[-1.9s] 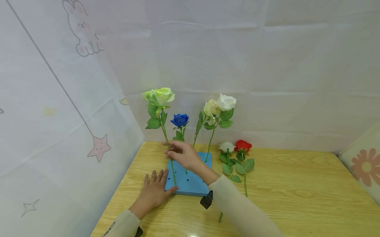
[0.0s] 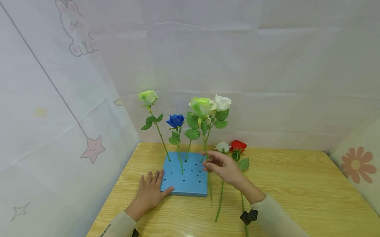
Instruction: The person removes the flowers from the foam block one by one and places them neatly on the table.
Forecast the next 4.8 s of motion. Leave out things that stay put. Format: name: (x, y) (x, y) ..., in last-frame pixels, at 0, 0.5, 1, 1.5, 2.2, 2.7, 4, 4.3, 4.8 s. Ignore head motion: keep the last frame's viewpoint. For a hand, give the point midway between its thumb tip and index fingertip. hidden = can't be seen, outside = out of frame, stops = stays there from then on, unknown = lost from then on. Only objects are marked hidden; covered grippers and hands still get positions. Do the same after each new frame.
light green rose: (205, 146) (218, 149) (231, 152) (240, 154) (253, 158) (258, 162) (264, 168) (265, 170) (264, 172)
right hand: (199, 160) (211, 161) (223, 162) (233, 164) (247, 167) (251, 170) (257, 174) (258, 175) (257, 178)

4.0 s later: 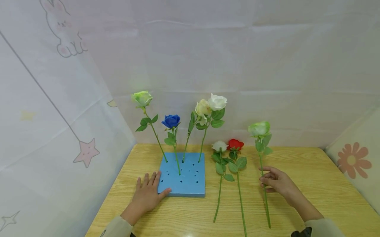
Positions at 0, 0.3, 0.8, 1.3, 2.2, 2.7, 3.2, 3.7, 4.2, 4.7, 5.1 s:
light green rose: (261, 167) (262, 168) (261, 171) (259, 173) (256, 175) stops
right hand: (255, 173) (255, 174) (254, 177) (253, 179) (251, 179) (252, 179) (253, 179) (250, 173) (240, 171) (231, 170) (226, 168)

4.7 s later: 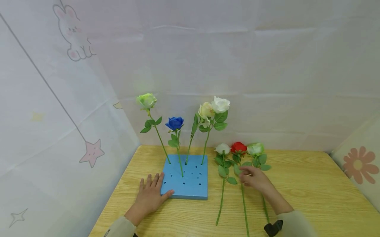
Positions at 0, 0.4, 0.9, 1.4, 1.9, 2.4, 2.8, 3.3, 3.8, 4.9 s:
right hand: (234, 172) (229, 171) (223, 170) (217, 168) (213, 168) (208, 166) (204, 165) (199, 163) (191, 160) (175, 154)

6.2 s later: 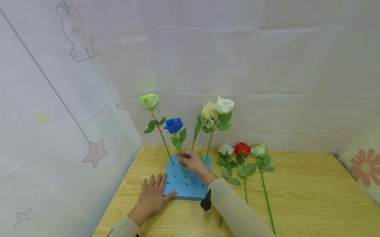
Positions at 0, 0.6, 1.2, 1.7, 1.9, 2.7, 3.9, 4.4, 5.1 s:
blue rose: (179, 148) (180, 146) (181, 146) (182, 138) (185, 140) (203, 149) (235, 159) (250, 161) (265, 161)
right hand: (172, 157) (172, 155) (173, 153) (174, 147) (178, 149) (196, 157) (229, 168) (243, 168) (259, 167)

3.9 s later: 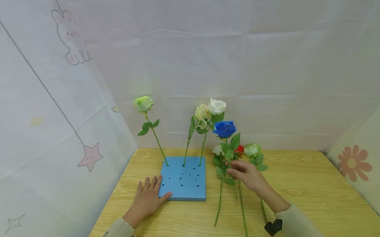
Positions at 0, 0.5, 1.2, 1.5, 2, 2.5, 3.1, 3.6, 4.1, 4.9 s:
blue rose: (229, 158) (243, 160) (257, 159) (265, 161) (273, 163) (277, 166) (276, 170) stops
right hand: (223, 167) (237, 167) (252, 165) (259, 165) (267, 165) (272, 167) (272, 171) (270, 173) (270, 173) (273, 173)

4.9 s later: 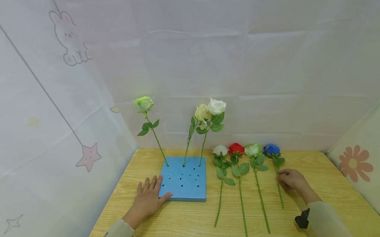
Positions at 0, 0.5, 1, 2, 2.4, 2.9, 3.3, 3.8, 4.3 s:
right hand: (273, 174) (265, 168) (253, 165) (231, 158) (224, 156) (218, 152) (212, 150) (206, 148) (201, 148)

